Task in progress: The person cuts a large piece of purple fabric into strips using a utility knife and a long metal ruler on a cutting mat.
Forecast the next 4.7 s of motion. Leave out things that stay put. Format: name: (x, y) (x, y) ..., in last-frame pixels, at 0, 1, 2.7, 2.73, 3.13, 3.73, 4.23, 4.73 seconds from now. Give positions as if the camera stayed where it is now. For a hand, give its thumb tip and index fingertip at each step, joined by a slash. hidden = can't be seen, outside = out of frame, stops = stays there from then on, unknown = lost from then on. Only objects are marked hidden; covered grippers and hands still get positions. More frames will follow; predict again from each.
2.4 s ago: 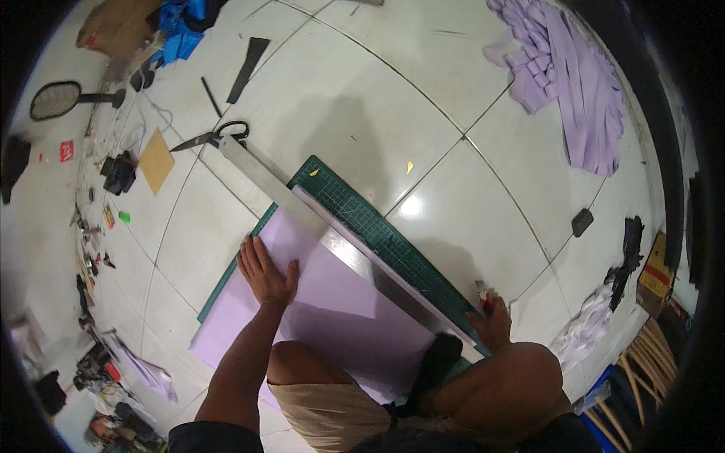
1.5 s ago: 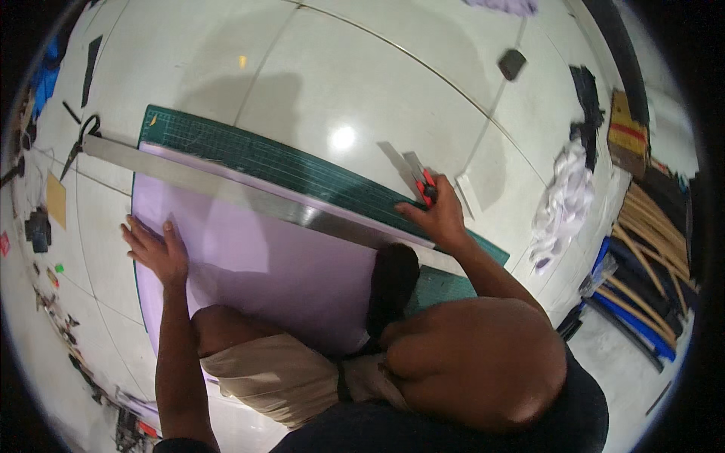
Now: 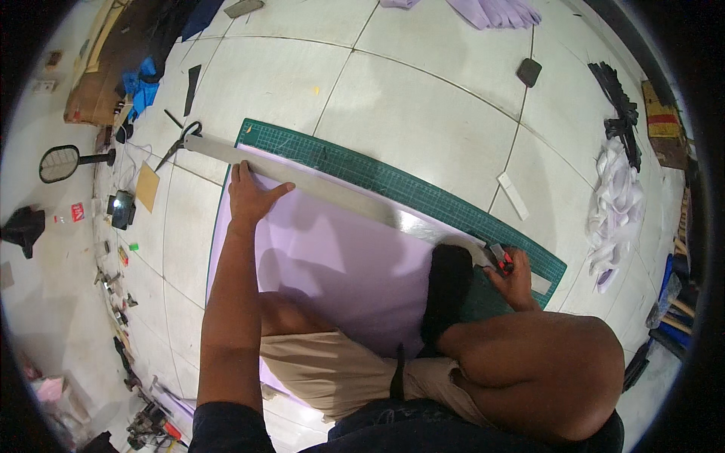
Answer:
red utility knife: (498, 257) (512, 245) (353, 160) (365, 169) (466, 198) (280, 156) (261, 156) (256, 151)
long metal ruler: (379, 212) (372, 213) (322, 178) (321, 183) (335, 197) (303, 183) (268, 166) (349, 197)
black scissors: (179, 144) (179, 144) (178, 141) (173, 144) (178, 138) (165, 139) stops
left hand: (289, 189)/(241, 161) (284, 187)/(242, 162) (203, 156)/(189, 141) (193, 157)/(181, 141) (179, 147)/(173, 139) (260, 181)/(225, 158) (268, 175)/(234, 154) (267, 175)/(248, 143)
right hand: (487, 271)/(503, 252) (501, 254)/(512, 241) (347, 183)/(349, 159) (363, 187)/(365, 164) (459, 222)/(466, 205) (296, 169)/(303, 160) (278, 168)/(282, 159) (273, 164)/(276, 158)

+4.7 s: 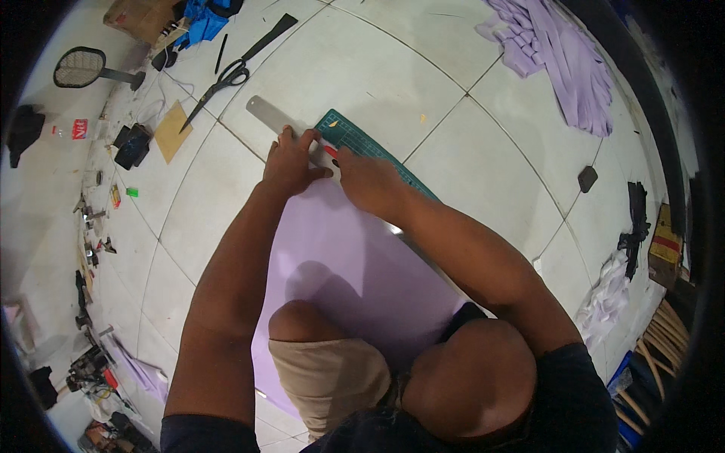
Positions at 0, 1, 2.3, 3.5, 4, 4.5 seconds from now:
red utility knife: (330, 151) (493, 309) (579, 199) (399, 212) (454, 264) (514, 329)
long metal ruler: (391, 224) (403, 234) (402, 258) (381, 215) (411, 238) (419, 246)
left hand: (325, 176)/(315, 133) (306, 165)/(302, 127) (348, 204)/(318, 147) (375, 221)/(334, 155) (370, 215)/(333, 151) (367, 212)/(330, 149)
right hand: (346, 173)/(348, 166) (503, 325)/(505, 318) (592, 215)/(594, 202) (411, 230)/(417, 222) (470, 283)/(472, 276) (520, 341)/(523, 333)

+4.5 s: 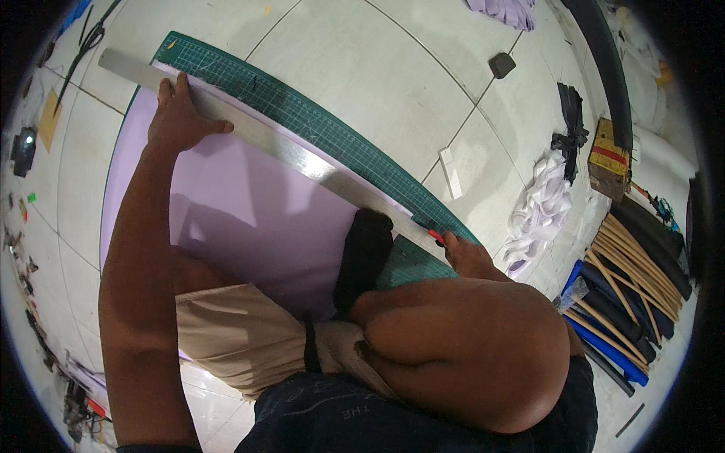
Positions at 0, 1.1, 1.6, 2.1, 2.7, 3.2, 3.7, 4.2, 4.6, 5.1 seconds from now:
red utility knife: (436, 237) (255, 122) (252, 118) (382, 196) (451, 212) (492, 112) (248, 124) (244, 113) (373, 190) (453, 208)
long metal ruler: (300, 157) (251, 135) (252, 134) (295, 152) (289, 158) (288, 152) (246, 138) (250, 133) (288, 151) (287, 157)
bunch of thin purple fabric strips: hidden hidden hidden hidden hidden (356, 101) (338, 100) stops
right hand: (447, 250)/(448, 241) (276, 139)/(282, 129) (275, 135)/(278, 125) (401, 213)/(403, 207) (443, 237)/(451, 221) (453, 114)/(465, 113) (267, 142)/(277, 132) (264, 130)/(270, 118) (397, 207)/(397, 200) (448, 230)/(456, 220)

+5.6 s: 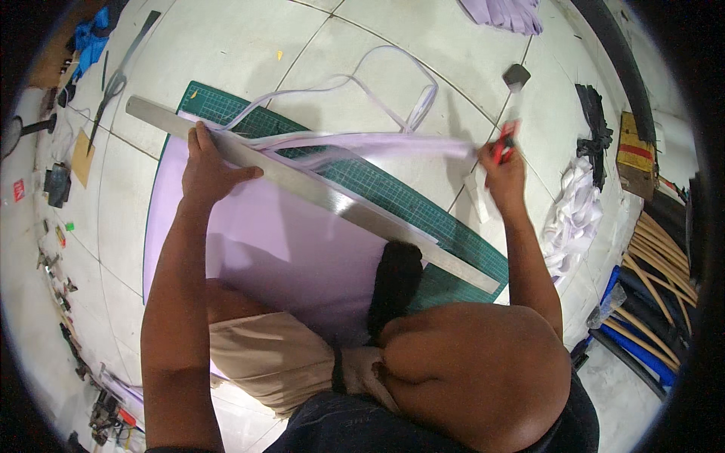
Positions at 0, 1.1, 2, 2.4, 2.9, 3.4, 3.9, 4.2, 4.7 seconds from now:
red utility knife: (505, 144) (209, 124) (323, 173) (251, 137) (223, 110) (210, 124) (266, 150) (343, 185) (227, 111)
long metal ruler: (323, 194) (210, 135) (281, 163) (246, 146) (274, 171) (282, 176) (275, 168) (292, 171) (290, 176)
bunch of thin purple fabric strips: (391, 143) (322, 106) stops
left hand: (261, 171)/(202, 121) (221, 148)/(172, 111) (218, 147)/(174, 110) (219, 149)/(171, 112) (218, 150)/(172, 110) (220, 148)/(172, 109) (216, 148)/(174, 111) stops
right hand: (478, 156)/(486, 156) (228, 139)/(231, 129) (349, 187)/(352, 177) (245, 150)/(250, 147) (236, 125)/(247, 115) (229, 138)/(232, 126) (290, 164)/(293, 153) (372, 203)/(374, 190) (217, 115)/(222, 108)

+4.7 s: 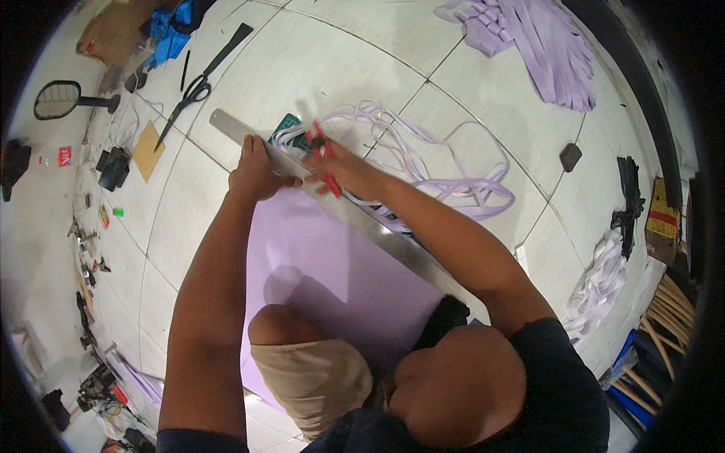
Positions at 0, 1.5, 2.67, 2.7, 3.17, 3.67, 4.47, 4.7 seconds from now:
red utility knife: (321, 153) (370, 209) (390, 146) (378, 157) (299, 159) (313, 169) (445, 225) (474, 145)
long metal ruler: (365, 223) (361, 218) (364, 218) (361, 217) (299, 175) (309, 178) (377, 226) (376, 226)
bunch of thin purple fabric strips: (413, 168) (413, 162) (425, 133) (418, 134) (418, 134) (418, 134) (432, 149) (427, 137)
left hand: (296, 183)/(258, 136) (317, 200)/(266, 140) stops
right hand: (314, 156)/(313, 147) (392, 226)/(392, 217) (386, 155)/(396, 153) (379, 168)/(390, 166) (315, 181)/(319, 167) (333, 190)/(335, 180) (446, 241)/(450, 220) (455, 171)/(460, 158)

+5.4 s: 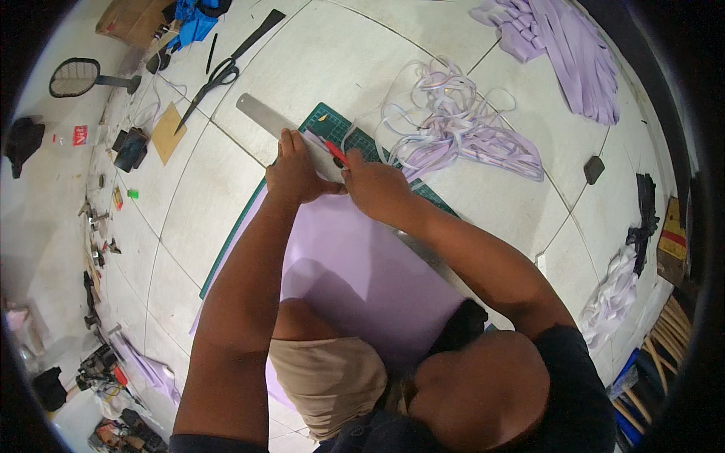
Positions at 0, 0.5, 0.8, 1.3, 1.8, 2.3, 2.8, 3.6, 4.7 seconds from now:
red utility knife: (335, 153) (322, 149) (393, 203) (462, 215) (459, 202) (402, 139) (396, 157) (325, 152) (433, 199)
long metal ruler: (402, 236) (395, 228) (386, 218) (397, 226) (400, 228) (396, 221) (388, 218) (315, 160) (385, 218)
left hand: (340, 194)/(290, 132) (339, 192)/(292, 131) (341, 194)/(290, 131) (334, 193)/(286, 129) (335, 192)/(290, 129) (339, 195)/(289, 132) (328, 173)/(299, 130) (316, 174)/(293, 130) (309, 139)/(297, 130)
right hand: (352, 177)/(360, 167) (339, 173)/(342, 161) (413, 225)/(413, 215) (468, 253)/(475, 236) (450, 224)/(459, 217) (389, 162)/(401, 149) (377, 178)/(394, 169) (340, 172)/(345, 164) (436, 222)/(444, 214)

